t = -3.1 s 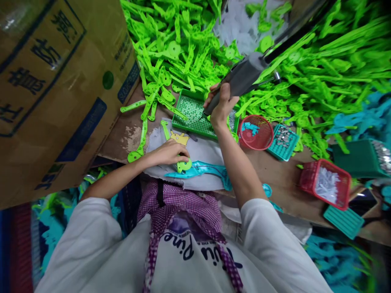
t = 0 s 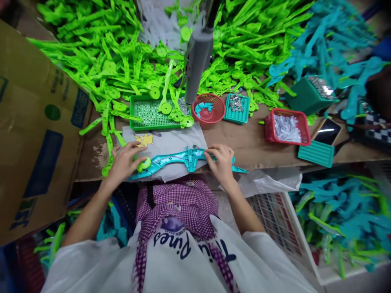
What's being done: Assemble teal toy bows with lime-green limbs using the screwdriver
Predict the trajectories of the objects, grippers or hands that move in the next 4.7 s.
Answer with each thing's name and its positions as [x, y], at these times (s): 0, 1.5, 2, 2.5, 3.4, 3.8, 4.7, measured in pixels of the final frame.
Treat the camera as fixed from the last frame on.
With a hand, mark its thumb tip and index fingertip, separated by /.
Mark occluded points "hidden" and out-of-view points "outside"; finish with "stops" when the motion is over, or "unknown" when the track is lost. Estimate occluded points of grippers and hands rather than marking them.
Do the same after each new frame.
teal toy bow body: [191, 158] [198, 154] [185, 158] [198, 155] [232, 137] stops
thin red wire with LED: hidden [221, 162] [207, 169] [219, 155] [224, 145] [201, 148] [195, 165]
right hand: [203, 153]/[202, 153] [227, 166]/[226, 170] [213, 152]/[217, 137] [244, 150]/[226, 153] [239, 141]/[227, 139] [218, 89]/[215, 91] [224, 77]/[225, 85]

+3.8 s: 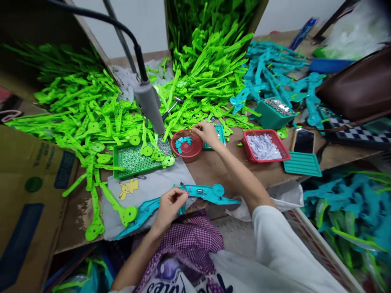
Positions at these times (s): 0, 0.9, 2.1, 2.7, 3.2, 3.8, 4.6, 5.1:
teal toy bow body: [183, 195] [183, 195] [183, 195] [175, 196] [181, 196] [183, 196] [179, 195] [171, 199]
lime-green bow limb: hidden hidden hidden [223, 167] [231, 182] [232, 178] [228, 175] [224, 172]
thin red wire with LED: [182, 189] [176, 214] [179, 214] hidden hidden hidden hidden hidden
left hand: [189, 191]/[187, 195] [162, 188]/[161, 191] [172, 191]/[173, 194] [202, 200]/[205, 202] [205, 196]/[207, 197] [204, 196]/[207, 197] [200, 194]/[201, 195] [198, 190]/[199, 194]
right hand: [191, 126]/[189, 128] [195, 115]/[198, 120] [178, 108]/[175, 108] [214, 163]/[206, 163] [217, 185]/[213, 184] [217, 187]/[213, 187] [213, 181]/[210, 182] [212, 182]/[209, 183]

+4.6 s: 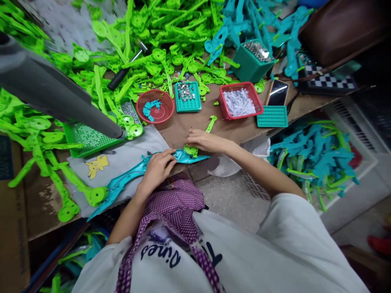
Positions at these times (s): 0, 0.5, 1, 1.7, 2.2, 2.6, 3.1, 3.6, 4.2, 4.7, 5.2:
teal toy bow body: [147, 164] [138, 169] [139, 166] [144, 163] [152, 161] [163, 158] stops
thin red wire with LED: hidden hidden hidden [192, 160] [196, 156] [199, 153] [204, 129] stops
left hand: [176, 161]/[178, 162] [173, 158]/[175, 161] [171, 162]/[172, 167] [191, 162]/[192, 163] [195, 158]/[195, 158] [200, 154]/[198, 154] [203, 126]/[201, 126] [204, 127]/[203, 128] [204, 127]/[203, 128] [204, 128]/[204, 128] [207, 139]/[206, 141]
right hand: [188, 147]/[186, 148] [186, 147]/[185, 149] [187, 150]/[181, 148] [194, 162]/[192, 158] [199, 158]/[196, 156] [202, 155]/[200, 155] [206, 127]/[207, 130] [205, 128]/[206, 131] stops

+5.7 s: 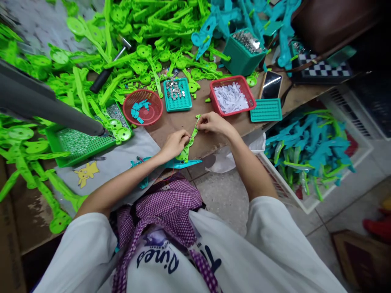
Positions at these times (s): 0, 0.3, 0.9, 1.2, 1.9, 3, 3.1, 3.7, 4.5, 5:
right hand: [198, 129]/[198, 128] [198, 129]/[198, 128] [198, 129]/[198, 128] [198, 128]/[198, 128] [198, 128]/[198, 128] [198, 128]/[198, 128] [198, 128]/[197, 127] [197, 140]/[193, 140] [191, 143]/[193, 141] [190, 143]/[192, 140]

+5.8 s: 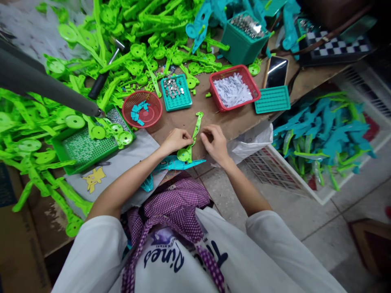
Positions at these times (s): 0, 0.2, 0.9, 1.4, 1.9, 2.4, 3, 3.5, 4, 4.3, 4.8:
teal toy bow body: [149, 176] [149, 176] [149, 176] [149, 176] [149, 176] [149, 176] [149, 176] [149, 176] [139, 173] [139, 173] [140, 182]
thin red wire with LED: [193, 142] [193, 141] [191, 142] [191, 144] [191, 146] [189, 147] [188, 147] [185, 150] [185, 153] [184, 155] [183, 156]
left hand: [192, 141]/[190, 142] [191, 142]/[191, 142] [186, 144]/[189, 144] [187, 150]/[190, 147] [180, 158]/[188, 157] [175, 158]/[185, 153] [171, 156]/[184, 155] [172, 155]/[185, 154] [168, 162]/[177, 156] [165, 165]/[175, 161] [158, 163]/[168, 166]
right hand: [200, 133]/[199, 131] [197, 126]/[198, 128] [192, 137]/[193, 130] [191, 138]/[192, 131] [191, 139]/[192, 131] [191, 139]/[192, 131] [193, 142]/[191, 132] [186, 148]/[183, 150] [187, 149]/[187, 152] stops

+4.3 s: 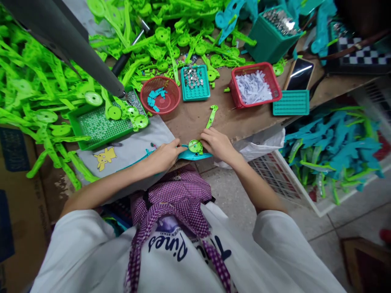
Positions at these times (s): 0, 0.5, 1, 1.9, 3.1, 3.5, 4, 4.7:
teal toy bow body: [153, 155] [150, 165] [152, 162] [152, 163] [154, 158] stops
left hand: [177, 153]/[186, 151] [170, 150]/[178, 155] [175, 146]/[175, 154] [174, 148]/[179, 152] [192, 147]/[198, 139] [191, 146]/[197, 139] [190, 148]/[196, 142] [187, 150]/[197, 142]
right hand: [201, 140]/[199, 145] [201, 140]/[200, 144] [200, 140]/[200, 144] [183, 161]/[179, 152] [198, 140]/[197, 140] [202, 140]/[199, 140] stops

